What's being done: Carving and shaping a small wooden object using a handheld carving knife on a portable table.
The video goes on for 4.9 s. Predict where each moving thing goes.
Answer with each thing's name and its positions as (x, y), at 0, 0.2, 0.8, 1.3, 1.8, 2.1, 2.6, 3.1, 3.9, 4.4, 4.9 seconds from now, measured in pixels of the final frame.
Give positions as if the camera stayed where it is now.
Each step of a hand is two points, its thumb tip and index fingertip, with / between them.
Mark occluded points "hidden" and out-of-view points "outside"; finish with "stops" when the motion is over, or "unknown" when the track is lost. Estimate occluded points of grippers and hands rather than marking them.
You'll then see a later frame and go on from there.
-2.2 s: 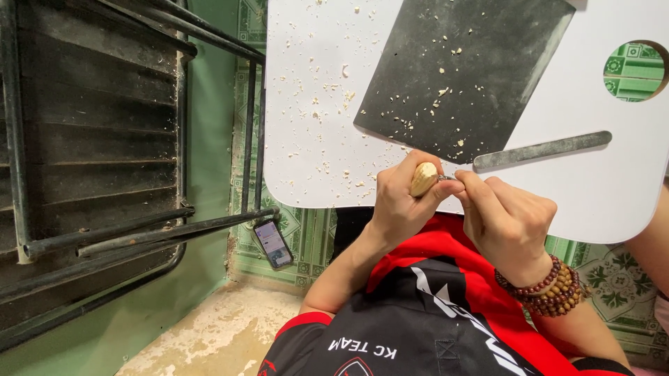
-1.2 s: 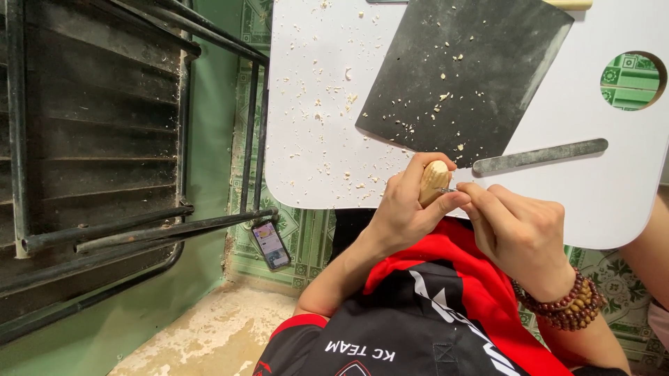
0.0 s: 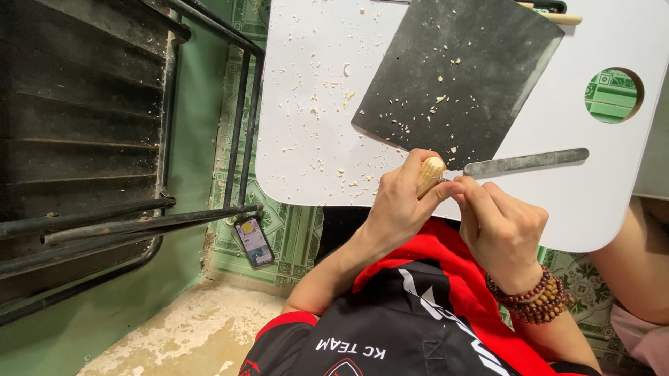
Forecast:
small pale wooden block: (430, 175) (430, 178) (433, 178) (432, 180) (431, 181) (429, 182) (428, 183) (432, 190) (431, 197) (432, 202) (430, 205)
black-handled carving knife: (450, 181) (451, 179) (452, 186) (453, 182) (455, 187) (454, 186) (455, 189) (462, 199) (462, 205) stops
left hand: (460, 189)/(440, 168) (463, 188)/(440, 175) (466, 192)/(451, 166) (467, 187)/(446, 174) (466, 192)/(444, 176) (466, 191)/(444, 178) (466, 195)/(441, 180) (468, 204)/(449, 184) (467, 212)/(448, 196) (471, 229)/(448, 208) (467, 224)/(444, 211)
right hand: (462, 183)/(459, 177) (461, 180)/(461, 175) (465, 191)/(458, 185) (462, 184)/(459, 178) (466, 188)/(460, 182) (464, 187)/(460, 180) (464, 189)/(461, 182) (465, 199)/(461, 187) (465, 207)/(461, 196) (475, 210)/(464, 201) (466, 208)/(467, 200)

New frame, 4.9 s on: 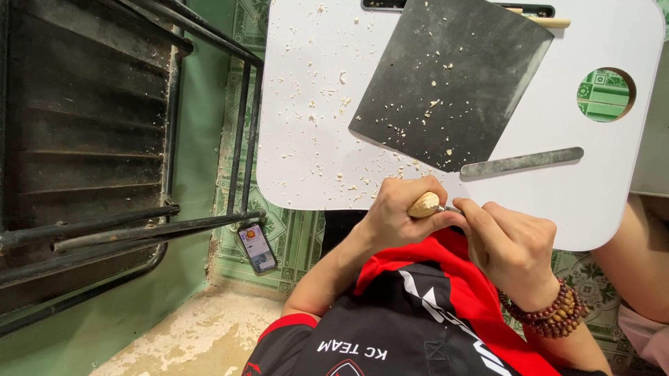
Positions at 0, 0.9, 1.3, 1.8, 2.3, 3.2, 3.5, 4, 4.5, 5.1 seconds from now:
small pale wooden block: (423, 206) (424, 207) (415, 203) (418, 197) (419, 194) (422, 195) (428, 195) (423, 191) (433, 189) (432, 191)
black-handled carving knife: (453, 210) (453, 213) (501, 214) (497, 209) (484, 214) (463, 225) (456, 221) (477, 205) (458, 199) (456, 197)
left hand: (459, 223)/(437, 211) (461, 225)/(439, 215) (370, 162)/(439, 186) (376, 141)/(445, 163) (376, 146)/(440, 157) (380, 149)/(439, 158) (390, 172)/(443, 169) (460, 228)/(442, 189) (472, 215)/(453, 191) (471, 208)/(451, 195)
right hand: (459, 208)/(459, 200) (460, 208)/(461, 200) (485, 206)/(482, 197) (477, 205)/(477, 193) (466, 213)/(462, 202) (440, 228)/(442, 214) (424, 229)/(436, 202) (472, 207)/(465, 196) (472, 201)/(467, 188) (470, 197)/(467, 188)

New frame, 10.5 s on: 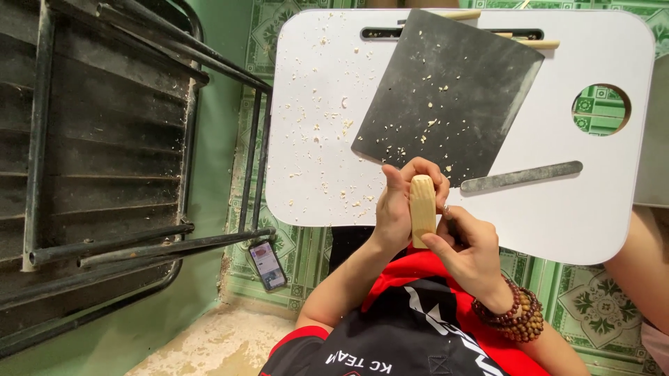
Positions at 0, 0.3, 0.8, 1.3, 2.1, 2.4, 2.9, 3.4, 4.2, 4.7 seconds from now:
small pale wooden block: (422, 211) (438, 205) (441, 194) (442, 190) (442, 188) (442, 189) (444, 190) (442, 186) (430, 181) (424, 180)
black-handled carving knife: (453, 225) (466, 213) (470, 213) (470, 205) (465, 204) (459, 203) (457, 202) (458, 193) (446, 189) (440, 188)
left hand: (379, 168)/(439, 181) (399, 176)/(462, 182) (442, 196)/(454, 165) (446, 203)/(448, 170) (461, 205)/(449, 163) (464, 209)/(448, 170) (469, 210)/(452, 171) (468, 202)/(449, 175) (452, 194)/(437, 166) (449, 192)/(430, 167)
right hand: (425, 233)/(431, 222) (442, 220)/(444, 224) (457, 226)/(452, 202) (471, 214)/(472, 200) (470, 208)/(467, 197) (470, 208)/(468, 199) (471, 212)/(467, 203) (468, 199)/(469, 193) (456, 201)/(452, 195) (447, 197)/(446, 195)

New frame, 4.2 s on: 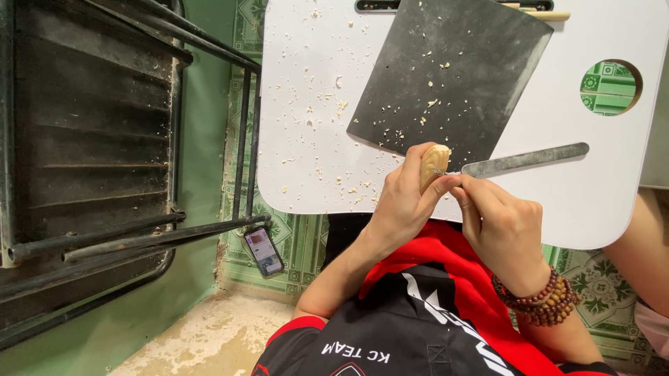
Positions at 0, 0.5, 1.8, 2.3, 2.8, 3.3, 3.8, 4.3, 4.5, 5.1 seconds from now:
small pale wooden block: (433, 166) (426, 165) (435, 168) (437, 167) (432, 169) (431, 171) (428, 168) (423, 168) (420, 168) (418, 161)
left hand: (457, 180)/(439, 150) (453, 178)/(432, 151) (462, 180)/(441, 151) (463, 179)/(443, 152) (461, 177)/(442, 151) (459, 179)/(441, 156) (455, 178)/(436, 151) (452, 183)/(429, 151) (449, 179)/(429, 151) (429, 163)/(433, 149)
right hand: (460, 187)/(455, 180) (450, 183)/(449, 181) (462, 186)/(467, 182) (463, 182)/(469, 177) (463, 184)/(467, 175) (462, 182)/(464, 175) (457, 180)/(457, 174) (452, 181)/(449, 176) (449, 180)/(446, 174) (447, 176)/(440, 166)

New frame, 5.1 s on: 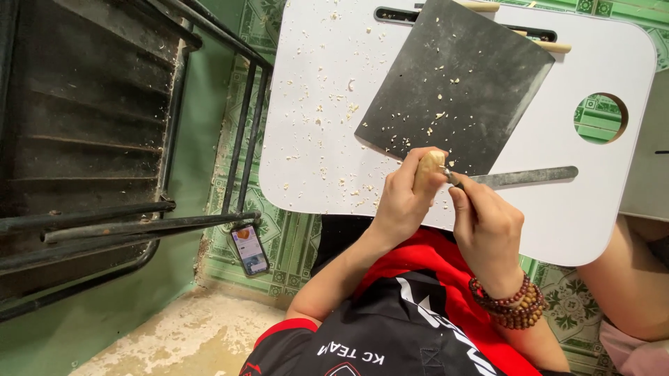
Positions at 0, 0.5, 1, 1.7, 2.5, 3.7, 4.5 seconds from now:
small pale wooden block: (430, 169) (440, 184) (455, 191) (475, 187) (482, 179) (479, 186) (493, 195)
black-handled carving knife: (455, 181) (476, 166) (460, 153) (434, 176) (459, 198) (465, 195) (440, 201)
left hand: (444, 172)/(444, 160) (453, 175)/(460, 162) (467, 179)/(482, 165) (437, 182)/(441, 167) (455, 207)/(468, 186) (453, 207)/(470, 186) (440, 209)/(453, 185)
right hand: (456, 186)/(450, 177) (472, 181)/(482, 157) (475, 187)/(451, 187) (473, 193)/(463, 163) (473, 194)/(481, 146) (470, 192)/(464, 160) (497, 196)/(466, 170)

